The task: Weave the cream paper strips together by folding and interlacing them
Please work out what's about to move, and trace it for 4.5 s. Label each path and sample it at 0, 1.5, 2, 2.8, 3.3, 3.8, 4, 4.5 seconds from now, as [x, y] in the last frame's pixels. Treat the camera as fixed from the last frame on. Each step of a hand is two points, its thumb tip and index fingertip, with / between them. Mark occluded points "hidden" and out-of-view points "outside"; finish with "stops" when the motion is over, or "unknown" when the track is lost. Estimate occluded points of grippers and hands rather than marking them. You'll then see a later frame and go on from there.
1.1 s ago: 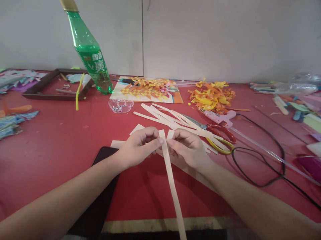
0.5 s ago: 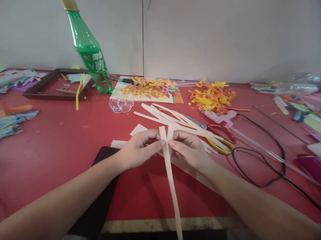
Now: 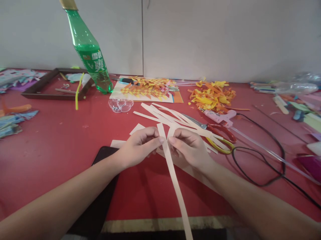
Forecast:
split cream paper strip: [171, 170] [165, 160] [169, 160] [169, 157] [168, 156] [168, 155] [167, 155] [165, 155]
left hand: [166, 138]/[164, 146] [170, 141]/[166, 148] [170, 142]/[167, 150] [169, 143]/[168, 149] [169, 140]/[165, 145] [167, 144]/[167, 150] [167, 142]/[168, 148] [169, 143]/[169, 152]

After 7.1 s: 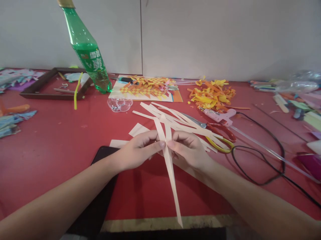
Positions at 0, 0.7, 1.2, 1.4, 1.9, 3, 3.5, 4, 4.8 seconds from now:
split cream paper strip: [168, 153] [167, 152] [167, 151] [169, 151] [168, 148] [166, 143] [165, 143] [167, 139] [168, 136]

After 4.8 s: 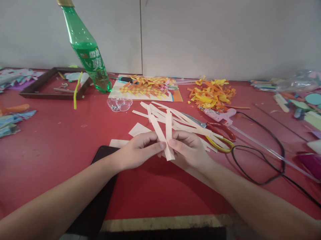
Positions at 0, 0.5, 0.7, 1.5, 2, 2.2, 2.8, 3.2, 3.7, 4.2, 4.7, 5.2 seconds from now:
split cream paper strip: [168, 135] [168, 133] [169, 133] [168, 131] [170, 128] [170, 126] [168, 126] [151, 129] [158, 123] [183, 122] hidden hidden
wide cream paper strip: [117, 143] [117, 143] [117, 143] [117, 143] [117, 143] [117, 143] [117, 143] [117, 143] [117, 143] [117, 143] [162, 147] [161, 146]
left hand: [167, 144]/[167, 152] [170, 143]/[167, 149] [168, 141]/[167, 149] [166, 142]/[170, 150] [167, 143]/[166, 152] [163, 139]/[160, 148] [170, 152]/[162, 155] [163, 134]/[157, 134] [142, 114]/[139, 117] [149, 126]/[147, 116] [158, 144]/[155, 143] [157, 144]/[154, 144]
right hand: [168, 140]/[171, 149] [168, 140]/[171, 150] [168, 138]/[173, 150] [168, 137]/[172, 148] [168, 139]/[169, 148] [168, 135]/[171, 147] [164, 142]/[171, 140] [155, 162]/[162, 149] [187, 129]/[187, 130] [218, 126]/[218, 128] [166, 144]/[169, 147] [169, 144]/[169, 147]

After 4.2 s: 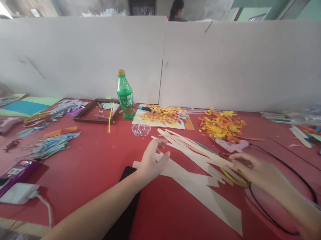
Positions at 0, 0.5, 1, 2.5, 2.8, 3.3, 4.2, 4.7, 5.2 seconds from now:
wide cream paper strip: [180, 174] [179, 174] [178, 173] [207, 165] [208, 169] [226, 182] [234, 200] [195, 172] [209, 166]
left hand: [168, 153]/[166, 144] [175, 171]/[171, 168] [174, 170]/[170, 169] [175, 167]/[179, 159] [181, 174]/[179, 161] [183, 175]/[181, 169] [182, 171]/[185, 171] [182, 171]/[181, 160] [181, 165]/[178, 163]
right hand: [232, 159]/[232, 160] [182, 171]/[184, 174] [184, 171]/[184, 174] [184, 176]/[181, 167] [189, 174]/[186, 172] [191, 176]/[189, 177] [186, 175]/[186, 171] [192, 171]/[188, 171] [182, 181]/[179, 180]

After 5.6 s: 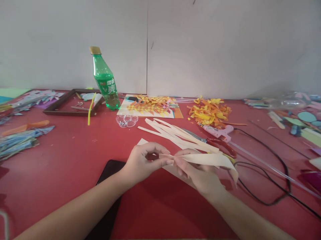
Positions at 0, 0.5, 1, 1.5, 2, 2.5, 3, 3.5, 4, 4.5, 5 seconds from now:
wide cream paper strip: [202, 159] [202, 158] [202, 157] [201, 160] [202, 154] [201, 158] [198, 156] [197, 146] [195, 150] [196, 147] [192, 148]
left hand: [173, 161]/[169, 157] [171, 159]/[168, 157] [172, 161]/[167, 160] [168, 165]/[172, 153] [165, 154]/[160, 148] [169, 159]/[169, 151] [170, 162]/[169, 153] [168, 159]/[167, 151] [173, 161]/[171, 165] [174, 161]/[169, 165] [174, 166]/[167, 172]
right hand: [176, 157]/[175, 160] [176, 157]/[174, 163] [175, 157]/[177, 166] [172, 160]/[173, 169] [179, 150]/[181, 162] [174, 158]/[175, 164] [174, 159]/[174, 165] [181, 151]/[183, 158] [174, 158]/[175, 166] [178, 154]/[179, 162] [178, 157]/[180, 164]

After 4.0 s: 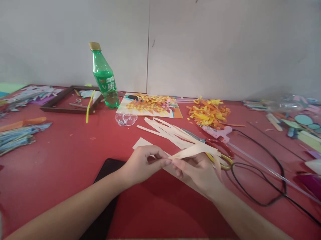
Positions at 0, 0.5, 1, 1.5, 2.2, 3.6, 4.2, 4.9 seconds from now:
wide cream paper strip: [194, 150] [195, 147] [191, 148] [197, 140] [193, 139] [185, 143] [186, 144] [178, 153]
left hand: [172, 161]/[169, 165] [173, 161]/[167, 165] [173, 166]/[165, 172] [172, 165]/[167, 168] [173, 168]/[171, 174] [171, 165]/[166, 173] [172, 164]/[168, 174] [172, 167]/[165, 177]
right hand: [172, 158]/[173, 165] [176, 154]/[177, 161] [177, 157]/[179, 163] [174, 159]/[174, 167] [174, 159]/[174, 166] [175, 156]/[175, 163] [175, 156]/[178, 164] [176, 154]/[183, 162]

